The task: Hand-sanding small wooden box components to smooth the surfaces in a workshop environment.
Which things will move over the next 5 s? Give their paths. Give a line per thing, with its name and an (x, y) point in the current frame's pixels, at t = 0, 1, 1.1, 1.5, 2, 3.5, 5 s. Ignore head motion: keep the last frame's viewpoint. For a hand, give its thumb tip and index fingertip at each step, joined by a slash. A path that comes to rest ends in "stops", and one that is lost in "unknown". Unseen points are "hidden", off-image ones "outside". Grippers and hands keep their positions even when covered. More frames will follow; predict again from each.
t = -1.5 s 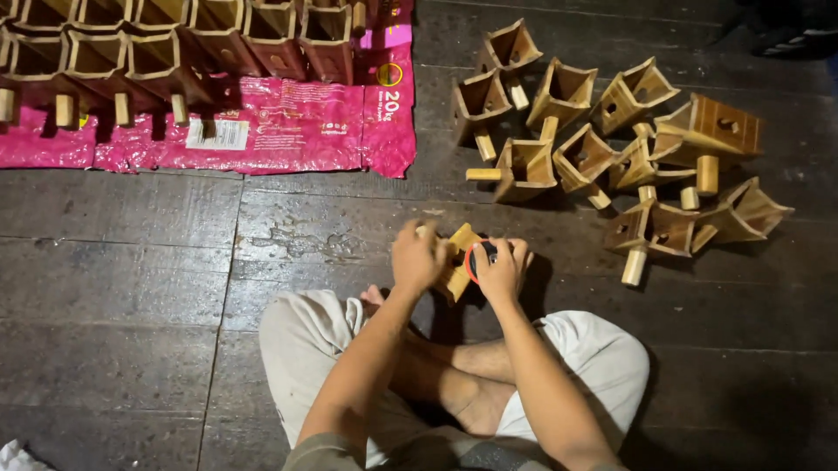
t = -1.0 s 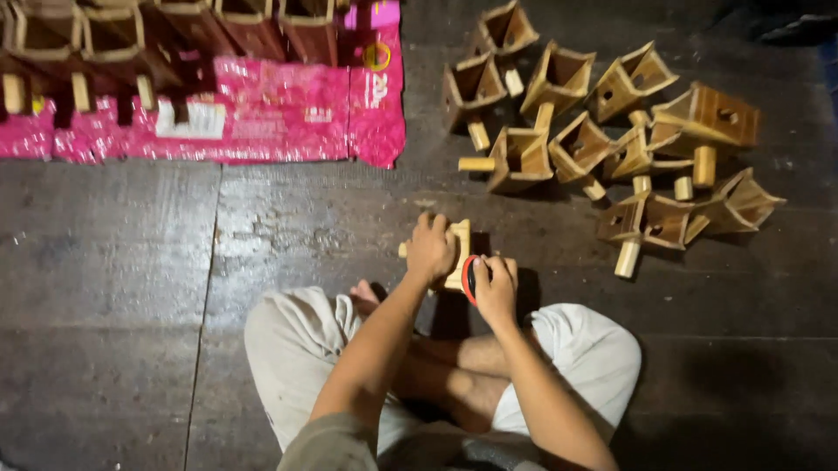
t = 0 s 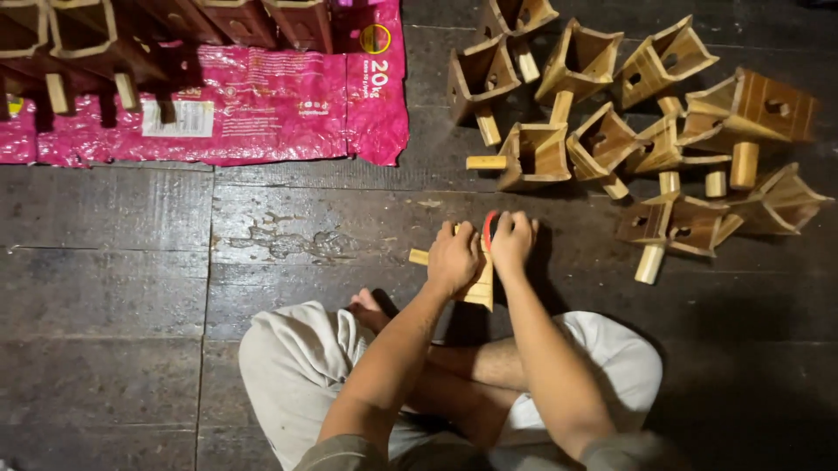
pale wooden box with peg handle: (471, 272) (476, 270) (476, 269) (477, 271) (471, 265) (496, 318) (455, 332)
round red and black sanding pad: (492, 232) (501, 258) (500, 238) (503, 266) (505, 341) (571, 413) (579, 458)
left hand: (478, 237)/(470, 242) (482, 238)/(474, 241) (482, 236)/(474, 239) (485, 240)/(475, 245) (490, 243)/(467, 237) (453, 283)/(462, 240) (405, 281)/(452, 270)
right hand: (506, 213)/(505, 223) (510, 233)/(509, 251) (511, 217)/(507, 234) (509, 242)/(506, 261) (513, 316)/(510, 334) (603, 397)/(576, 351) (601, 465)/(592, 397)

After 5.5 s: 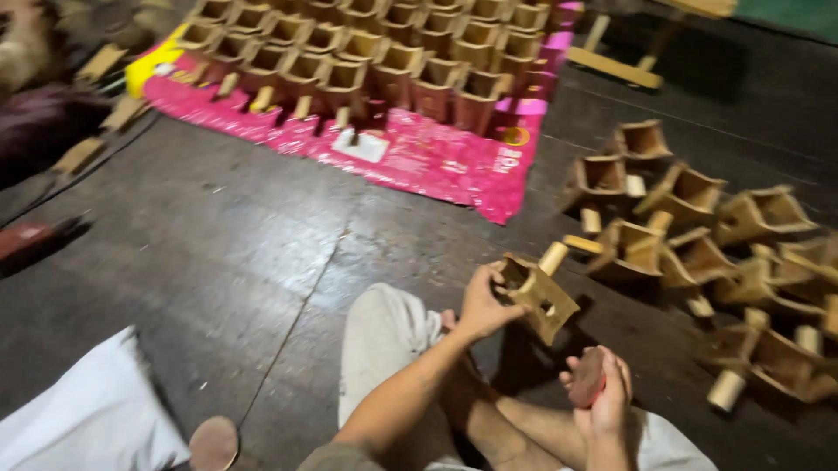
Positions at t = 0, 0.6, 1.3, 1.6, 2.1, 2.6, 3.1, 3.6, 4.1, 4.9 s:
pale wooden box with peg handle: (537, 298) (523, 332) (530, 323) (532, 325) (536, 326) (558, 320) (571, 341) (564, 347) (566, 347) (560, 338)
round red and black sanding pad: (588, 377) (551, 332) (552, 349) (560, 351) (574, 344) hidden hidden hidden hidden hidden
left hand: (524, 310)/(498, 284) (524, 357)/(509, 305) (521, 359)/(523, 309) (519, 360)/(522, 311) (515, 360)/(519, 303) (546, 357)/(529, 315) (552, 364)/(549, 296) (540, 375)/(550, 303) (550, 360)/(549, 299) (539, 314)/(548, 291)
right hand: (611, 359)/(601, 348) (552, 321)/(561, 318) (559, 336)/(560, 342) (569, 335)/(569, 346) (585, 333)/(584, 338) (634, 342)/(603, 318) (593, 361)/(641, 318) (576, 370)/(622, 312) (588, 356)/(620, 313) (581, 342)/(602, 317)

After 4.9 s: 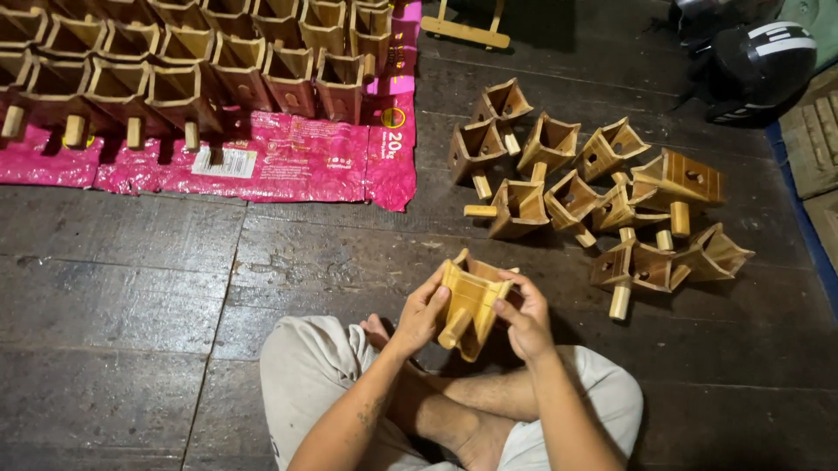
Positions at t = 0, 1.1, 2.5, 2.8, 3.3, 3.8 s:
pale wooden box with peg handle: (471, 302) (607, 153) (603, 145) stops
brown wooden box with peg handle: (340, 88) (340, 88) (336, 87) (366, 149) (445, 236) (447, 249)
left hand: (447, 288)/(449, 263) (457, 295)/(449, 264) (454, 278)/(441, 262) (439, 267)/(430, 249) (445, 268)/(426, 235) (441, 275)/(432, 254)
right hand: (489, 302)/(500, 273) (612, 146)/(641, 136) (356, 112)/(353, 103) (387, 173)/(386, 160) (459, 265)/(458, 254) (467, 290)/(481, 258)

